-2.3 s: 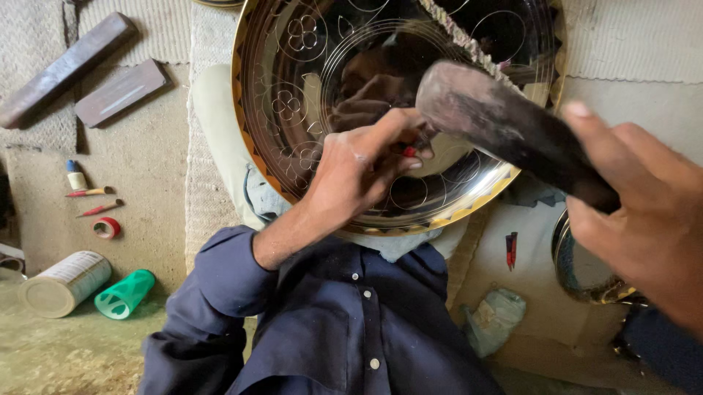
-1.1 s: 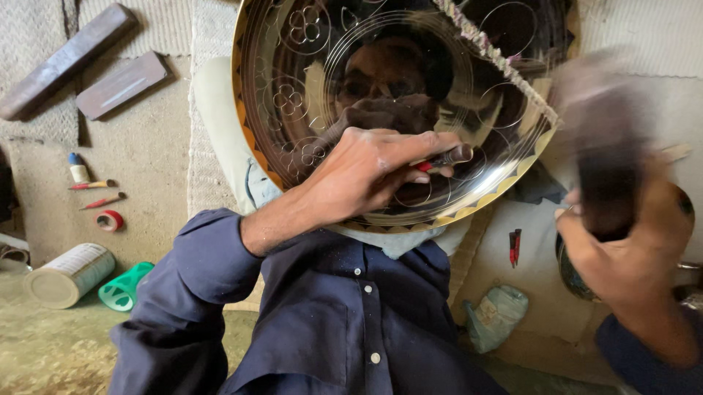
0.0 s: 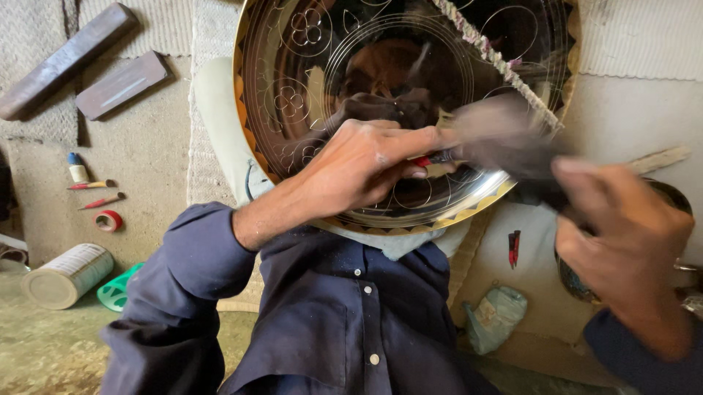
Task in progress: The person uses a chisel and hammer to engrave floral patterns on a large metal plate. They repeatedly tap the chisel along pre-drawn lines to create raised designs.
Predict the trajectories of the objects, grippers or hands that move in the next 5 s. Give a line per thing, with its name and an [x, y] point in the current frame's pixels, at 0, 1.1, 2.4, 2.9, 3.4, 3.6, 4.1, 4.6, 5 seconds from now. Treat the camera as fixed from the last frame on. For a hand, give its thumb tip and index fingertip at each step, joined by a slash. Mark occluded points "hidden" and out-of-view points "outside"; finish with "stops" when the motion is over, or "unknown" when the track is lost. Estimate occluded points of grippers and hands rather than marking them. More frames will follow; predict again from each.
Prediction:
small chisel with red band: [435, 159] [382, 141] hidden hidden outside [141, 116] [368, 175] [414, 154] [428, 170]
dark wooden mallet bar: [522, 156] [483, 115] [624, 99] [569, 155] [594, 196] [584, 203] [567, 247] [591, 214] [592, 213]
large gold-rimmed metal plate: [406, 80] [406, 80] [419, 68] [434, 63] [428, 81] [426, 90] stops
left hand: [400, 166]/[458, 129] [390, 153]/[376, 124] unknown
right hand: [581, 215]/[572, 174] [570, 180]/[541, 90] [533, 160]/[646, 131] [484, 193]/[553, 155] [490, 214]/[578, 178] [489, 219]/[576, 184] [474, 224]/[528, 207] [495, 246]/[545, 213] [503, 250]/[545, 227]

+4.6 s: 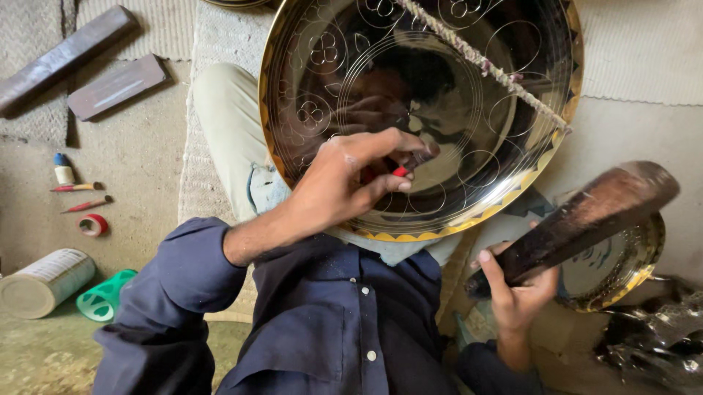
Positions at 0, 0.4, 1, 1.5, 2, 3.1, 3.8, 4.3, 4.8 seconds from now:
small chisel with red band: [414, 161] [426, 177] [439, 199] [434, 189] [384, 163] [385, 162] [436, 193] [440, 247] [457, 193]
dark wooden mallet bar: [577, 222] [578, 221] [604, 257] [519, 203] [560, 120] [468, 125] [513, 203] [496, 276] [516, 265]
left hand: [408, 184]/[424, 142] [402, 187]/[442, 153] [395, 197]/[467, 184] [397, 198]/[450, 171] [380, 181]/[390, 138] [388, 179]/[385, 141] [386, 199]/[445, 171] [409, 247]/[463, 256] [422, 197]/[483, 187]
right hand: [486, 252]/[533, 220] [494, 256]/[534, 234] [520, 258]/[586, 246] [514, 255]/[539, 213] [535, 203]/[600, 120] [541, 205]/[512, 119] [530, 258]/[558, 195] [469, 279]/[483, 275] [475, 267]/[544, 264]

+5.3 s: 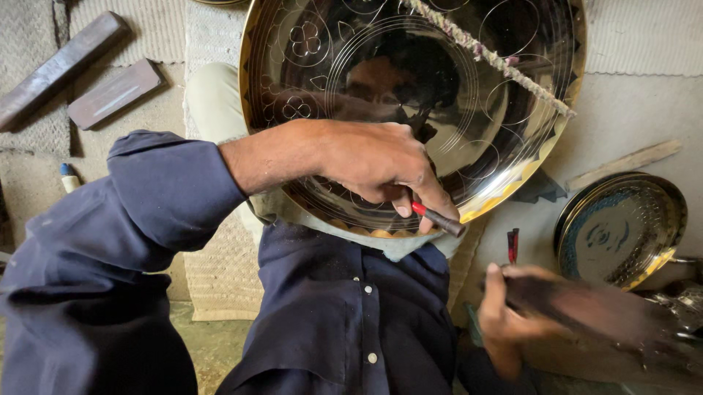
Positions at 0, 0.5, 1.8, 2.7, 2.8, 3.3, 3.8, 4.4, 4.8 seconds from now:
small chisel with red band: [436, 217] [433, 190] [348, 147] [397, 155] [402, 156] [430, 190] [401, 146] [373, 159] [415, 165]
dark wooden mallet bar: [582, 309] [501, 213] [506, 76] [646, 127] [587, 143] [518, 206] [527, 203] [463, 138] [535, 129]
left hand: [406, 208]/[463, 225] [383, 188]/[457, 178] [366, 159]/[344, 131] [386, 167]/[400, 132] [389, 167]/[410, 135] [402, 192]/[454, 172] [386, 165]/[415, 130] [381, 171]/[371, 129] [389, 178]/[422, 137]
right hand: [505, 270]/[604, 291] [498, 252]/[535, 215] [540, 167]/[489, 102] [573, 210]/[600, 157] [560, 221]/[584, 169] [501, 254]/[556, 204] [500, 243]/[545, 203] [539, 195]/[511, 130] [552, 215]/[579, 126]

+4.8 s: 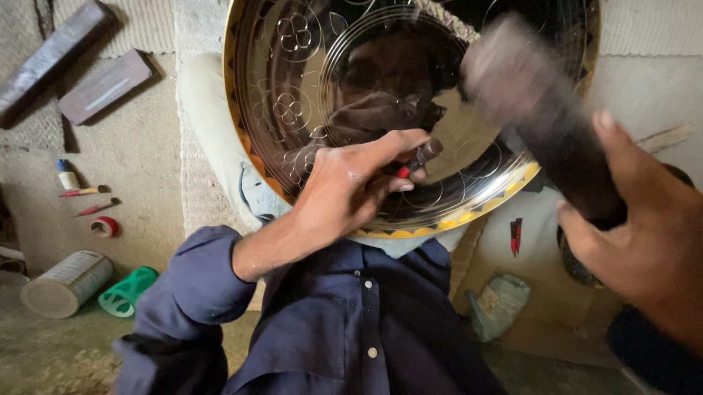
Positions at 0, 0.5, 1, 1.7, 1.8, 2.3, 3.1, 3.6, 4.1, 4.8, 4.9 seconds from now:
small chisel with red band: [416, 161] [440, 190] [446, 233] [450, 232] [447, 234] [446, 196] [436, 197] [427, 230] [429, 219] [422, 184] [409, 169]
dark wooden mallet bar: [544, 121] [541, 200] [560, 290] [598, 323] [493, 261] [518, 240] [522, 233] [502, 289] [569, 302] [543, 216] [498, 187]
left hand: [389, 175]/[423, 133] [398, 190]/[453, 172] [411, 226]/[474, 238] [418, 231]/[482, 242] [418, 234]/[479, 250] [407, 191]/[477, 190] [394, 192]/[458, 186] [392, 231]/[448, 243] [402, 218]/[459, 231] [379, 183]/[441, 169] [370, 179]/[424, 149]
right hand: [561, 211]/[592, 117] [528, 253]/[571, 194] [494, 267]/[511, 262] [496, 273]/[535, 281] [484, 275]/[511, 276] [478, 267]/[535, 254] [473, 261]/[534, 229] [468, 266]/[520, 263] [486, 265]/[553, 270] [492, 248]/[569, 214] [513, 240]/[537, 188]

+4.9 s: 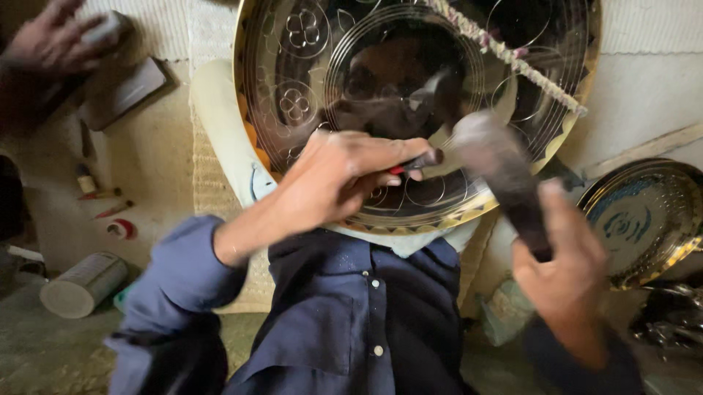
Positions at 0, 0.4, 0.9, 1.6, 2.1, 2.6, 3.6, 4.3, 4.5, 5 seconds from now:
small chisel with red band: [414, 163] [381, 146] [361, 143] [361, 143] [374, 148] [370, 157] [426, 205] [407, 162] [407, 166] [376, 146]
dark wooden mallet bar: [507, 184] [477, 145] [470, 112] [626, 137] [656, 206] [464, 155] [509, 234] [532, 204] [500, 175] [479, 134]
left hand: [375, 174]/[429, 143] [375, 163]/[390, 115] [365, 163]/[357, 122] [369, 167]/[358, 117] [374, 173]/[373, 123] [373, 174]/[371, 123] [393, 212]/[454, 198] [374, 179]/[423, 134] [369, 182]/[417, 140] [364, 168]/[379, 118]
right hand: [523, 239]/[549, 185] [553, 206]/[523, 142] [559, 184]/[535, 110] [543, 234]/[559, 145] [564, 216]/[586, 196] [524, 214]/[514, 138] [467, 273]/[509, 235] [511, 248]/[577, 209] [511, 247]/[527, 203] [530, 202]/[523, 122]

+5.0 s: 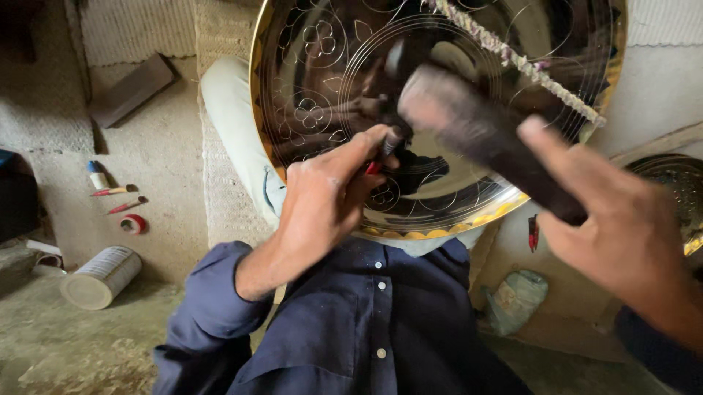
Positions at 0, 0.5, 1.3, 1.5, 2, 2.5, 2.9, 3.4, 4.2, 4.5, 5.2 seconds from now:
small chisel with red band: [382, 154] [357, 150] [396, 158] [416, 172] [429, 205] [417, 179] [413, 180] [387, 163] [411, 169] [408, 165] [368, 156]
dark wooden mallet bar: [489, 137] [478, 85] [504, 137] [526, 178] [574, 214] [535, 216] [493, 209] [489, 167] [571, 182] [515, 157] [478, 135]
left hand: [370, 175]/[385, 125] [361, 172]/[352, 130] [382, 183]/[404, 136] [390, 195]/[425, 148] [402, 217]/[453, 191] [389, 197]/[435, 162] [385, 198]/[426, 160] [372, 186]/[393, 145] [389, 193]/[425, 139] [386, 192]/[416, 138] [379, 184]/[365, 137]
right hand: [542, 208]/[535, 126] [536, 173]/[522, 62] [534, 217]/[543, 118] [533, 245]/[563, 162] [498, 273]/[584, 220] [477, 284]/[559, 227] [483, 281]/[538, 208] [506, 251]/[544, 162] [530, 244]/[592, 174] [539, 232]/[556, 151] [553, 202]/[519, 120]

